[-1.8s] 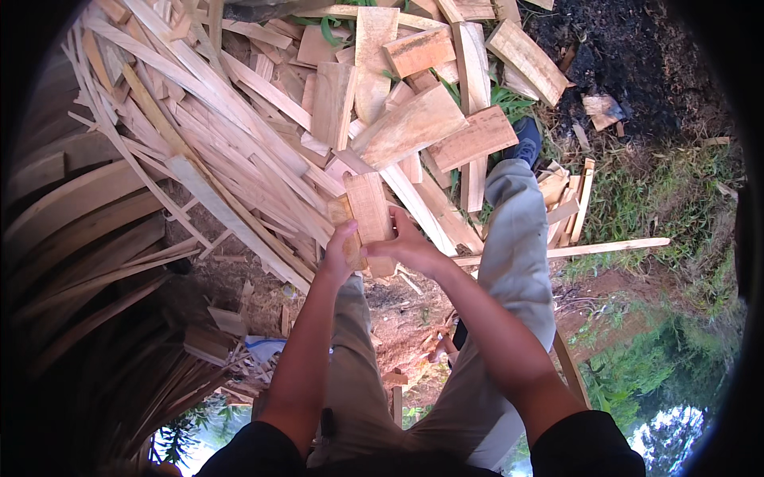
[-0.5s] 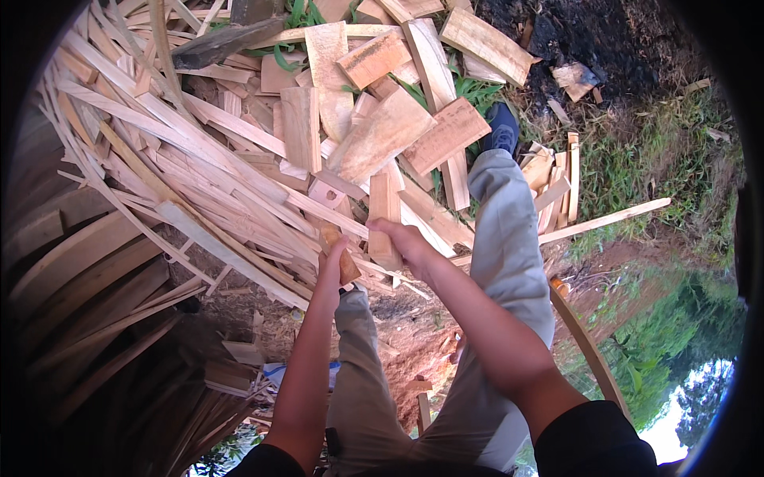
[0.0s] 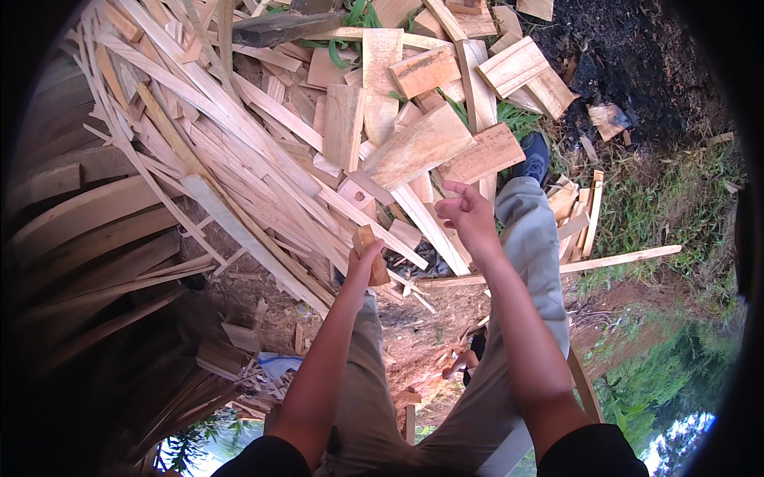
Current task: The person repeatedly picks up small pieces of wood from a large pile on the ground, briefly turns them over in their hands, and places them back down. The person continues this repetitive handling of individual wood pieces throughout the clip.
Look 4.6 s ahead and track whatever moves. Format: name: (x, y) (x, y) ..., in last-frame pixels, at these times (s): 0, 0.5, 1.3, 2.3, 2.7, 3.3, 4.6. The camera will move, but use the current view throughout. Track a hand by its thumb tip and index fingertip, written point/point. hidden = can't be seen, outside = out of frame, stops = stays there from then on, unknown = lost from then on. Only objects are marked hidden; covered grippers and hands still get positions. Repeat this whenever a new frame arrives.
small orange-brown wood block: (371, 254) (375, 261) (374, 284) (363, 285) (360, 296) (337, 318) (332, 299)
wide weathered wood plank: (417, 147) (417, 147) (408, 153) (446, 117) (490, 44) stops
long pale curved wood strip: (427, 227) (427, 227) (427, 227) (427, 227) (427, 227) (422, 204) (606, 135)
left hand: (380, 242)/(375, 244) (384, 247)/(378, 250) (380, 272)/(372, 272) (369, 273)/(362, 273) (368, 283)/(362, 281) (341, 306)/(338, 306) (340, 288)/(335, 285)
right hand: (436, 205)/(446, 186) (463, 205)/(463, 176) (440, 189)/(432, 147) (484, 110)/(432, 97) (430, 168)/(428, 156) (427, 207)/(436, 202) (488, 146)/(494, 134)

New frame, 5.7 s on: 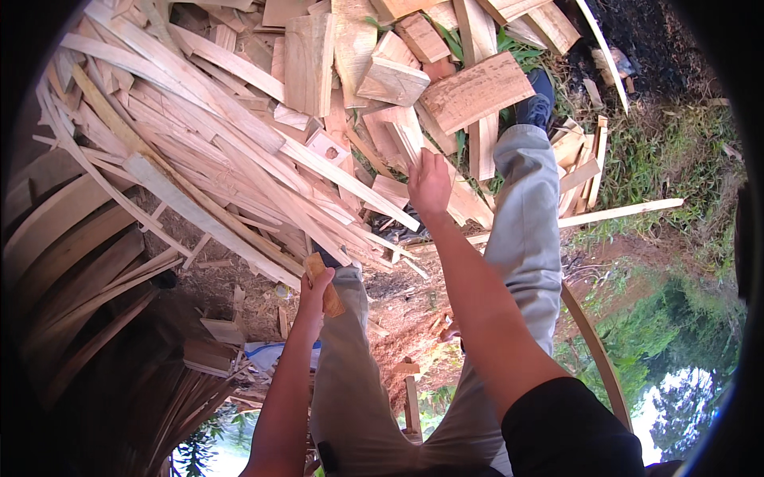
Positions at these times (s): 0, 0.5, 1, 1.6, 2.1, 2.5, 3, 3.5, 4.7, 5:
small orange-brown wood block: (323, 284) (349, 257) (372, 219) (351, 218) (342, 242) (313, 239) hidden hidden hidden hidden
pinkish wide-grained wood block: (405, 145) (389, 147) (399, 141) (432, 168) (396, 239) (354, 238) (375, 186) (368, 163) (341, 205) (341, 192)
left hand: (329, 270)/(322, 270) (367, 239)/(348, 241) (380, 200)/(371, 205) (351, 205)/(355, 203) (349, 228)/(369, 217) (318, 220)/(342, 207) (338, 155)/(359, 157) (330, 128)/(349, 138) (313, 184)/(333, 185) (301, 173)/(328, 175)
right hand: (410, 166)/(421, 150) (401, 178)/(401, 151) (408, 174)/(404, 142) (431, 178)/(433, 156) (393, 290)/(405, 249) (364, 278)/(381, 242) (385, 221)/(418, 188) (390, 174)/(418, 189) (347, 227)/(383, 216) (352, 209)/(382, 213)

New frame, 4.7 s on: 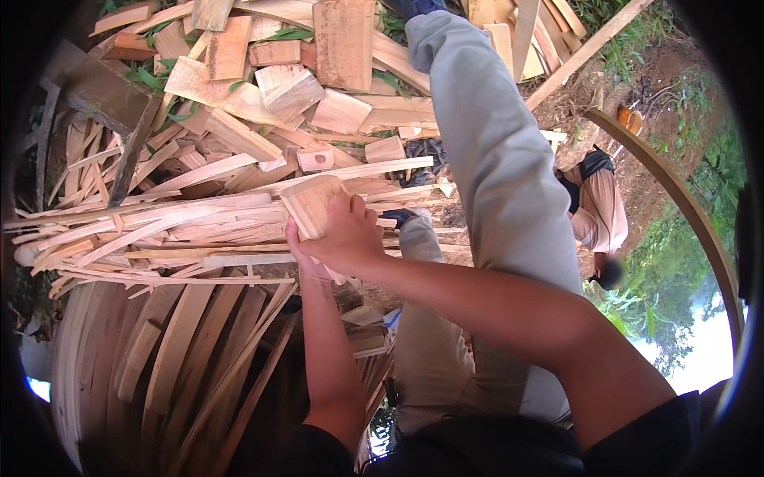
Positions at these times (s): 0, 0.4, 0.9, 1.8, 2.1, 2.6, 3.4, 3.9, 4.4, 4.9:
small orange-brown wood block: hidden hidden hidden (310, 220) (315, 226) (324, 219) (331, 216) (340, 217) (331, 226) (335, 223)
pinkish wide-grained wood block: (316, 215) (310, 207) (307, 210) (320, 207) (320, 220) (333, 209) (337, 209) stops
left hand: (289, 217)/(313, 199) (277, 217)/(305, 195) (277, 219)/(306, 200) (306, 213)/(326, 195) (309, 224)/(324, 208) (311, 208)/(324, 198) (320, 207)/(328, 191) (329, 210)/(339, 198) (319, 217)/(333, 205) (322, 211)/(338, 199)
right hand: (306, 240)/(343, 205) (295, 233)/(335, 207) (296, 239)/(328, 205) (310, 233)/(333, 205) (310, 244)/(324, 222) (326, 223)/(335, 209) (326, 225)/(334, 211) (335, 227)/(344, 214) (335, 223)/(351, 211) (334, 220)/(348, 209)

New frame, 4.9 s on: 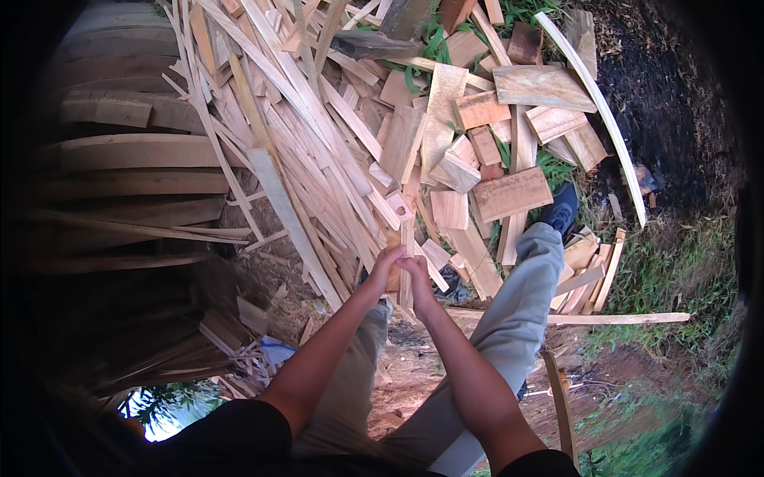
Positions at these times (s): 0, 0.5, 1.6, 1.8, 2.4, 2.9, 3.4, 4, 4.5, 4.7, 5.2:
small orange-brown wood block: (393, 260) (389, 265) (400, 256) (394, 235) (384, 233) (409, 238) (403, 239) (397, 236) (379, 252) (376, 255) (372, 257)
pinkish wide-grained wood block: (407, 260) (403, 264) (440, 232) (442, 226) (432, 227) (439, 225) (429, 227) (426, 226) (405, 239) (404, 243) (398, 249)
left hand: (402, 246)/(409, 250) (396, 252)/(398, 254) (399, 247)/(414, 244) (400, 235)/(421, 231) (371, 215)/(401, 212) (408, 219)/(432, 218) (411, 220)/(431, 223) (409, 234)/(418, 235) (390, 245)/(406, 247) (385, 250)/(405, 253) (380, 249)/(400, 250)
right hand: (399, 259)/(407, 262) (396, 263)/(401, 262) (444, 227)/(433, 223) (456, 242)/(440, 214) (444, 236)/(451, 211) (418, 245)/(459, 209) (412, 249)/(445, 216) (408, 250)/(446, 210) (393, 268)/(433, 224) (389, 274)/(427, 228) (388, 276)/(424, 231)

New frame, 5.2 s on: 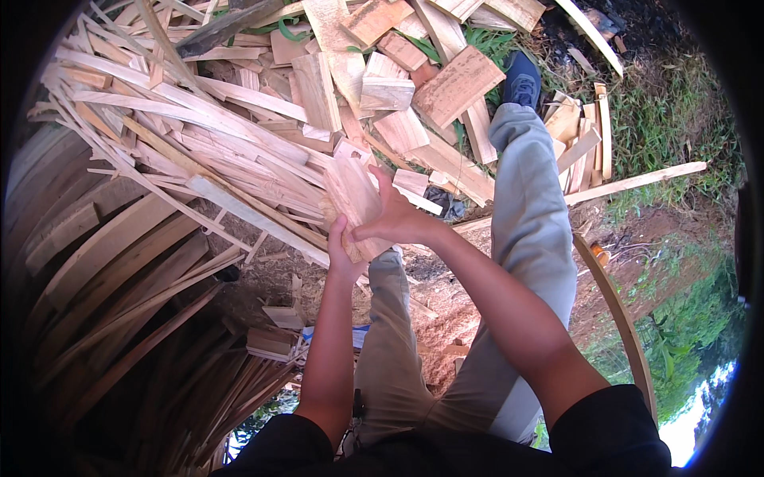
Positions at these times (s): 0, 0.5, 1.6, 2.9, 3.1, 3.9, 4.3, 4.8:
small orange-brown wood block: (335, 223) (354, 209) (347, 244) (366, 235) (361, 232) (388, 230) (374, 217) (387, 209)
pinkish wide-grained wood block: (355, 203) (376, 201) (435, 168) (447, 156) stops
left hand: (337, 213)/(363, 201) (353, 201)/(383, 198) (326, 242)/(361, 225) (348, 227)/(376, 222) (344, 225)/(372, 220) (400, 221)/(388, 224) (383, 203)/(375, 211) (397, 194)/(387, 204)
right hand: (355, 238)/(376, 169) (360, 223)/(398, 180) (469, 171)/(446, 146) (385, 167)/(382, 160) (360, 155)/(360, 144) (376, 160)/(375, 157) (355, 157)/(363, 148) (352, 153)/(352, 144)

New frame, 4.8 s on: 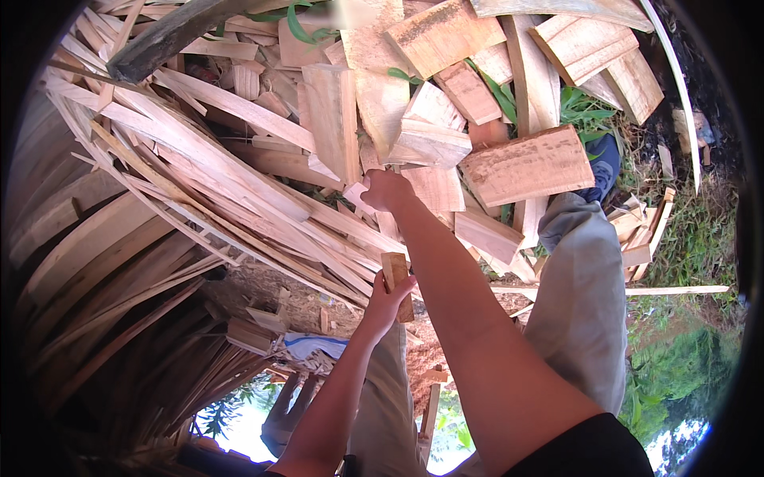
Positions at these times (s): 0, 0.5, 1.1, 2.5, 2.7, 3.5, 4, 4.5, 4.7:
small orange-brown wood block: (398, 284) (384, 297) (313, 308) (347, 294) (356, 280) (458, 115) (481, 115) stops
long thick wood block with knot: (331, 122) (327, 119) (400, 268) (376, 327) (406, 296) (490, 279) (505, 286) (487, 287) (491, 286)
thin pale speckled board: (376, 74) (376, 74) (376, 74) (376, 74) (376, 74) (376, 74) (381, 37) (384, 111) (360, 168)
left hand: (413, 275)/(398, 270) (397, 292)/(385, 285) (285, 301)/(328, 280) (353, 292)/(374, 269) (351, 273)/(362, 252) (478, 130)/(392, 91) (394, 74)/(362, 63) (377, 156)/(365, 153) (373, 195)/(359, 185)
right hand: (367, 197)/(369, 182) (331, 155)/(357, 157) (440, 309)/(432, 291) (364, 334)/(406, 269) (393, 298)/(443, 244) (486, 269)/(546, 256) (503, 278)/(565, 251) (486, 278)/(556, 252) (487, 277)/(555, 250)

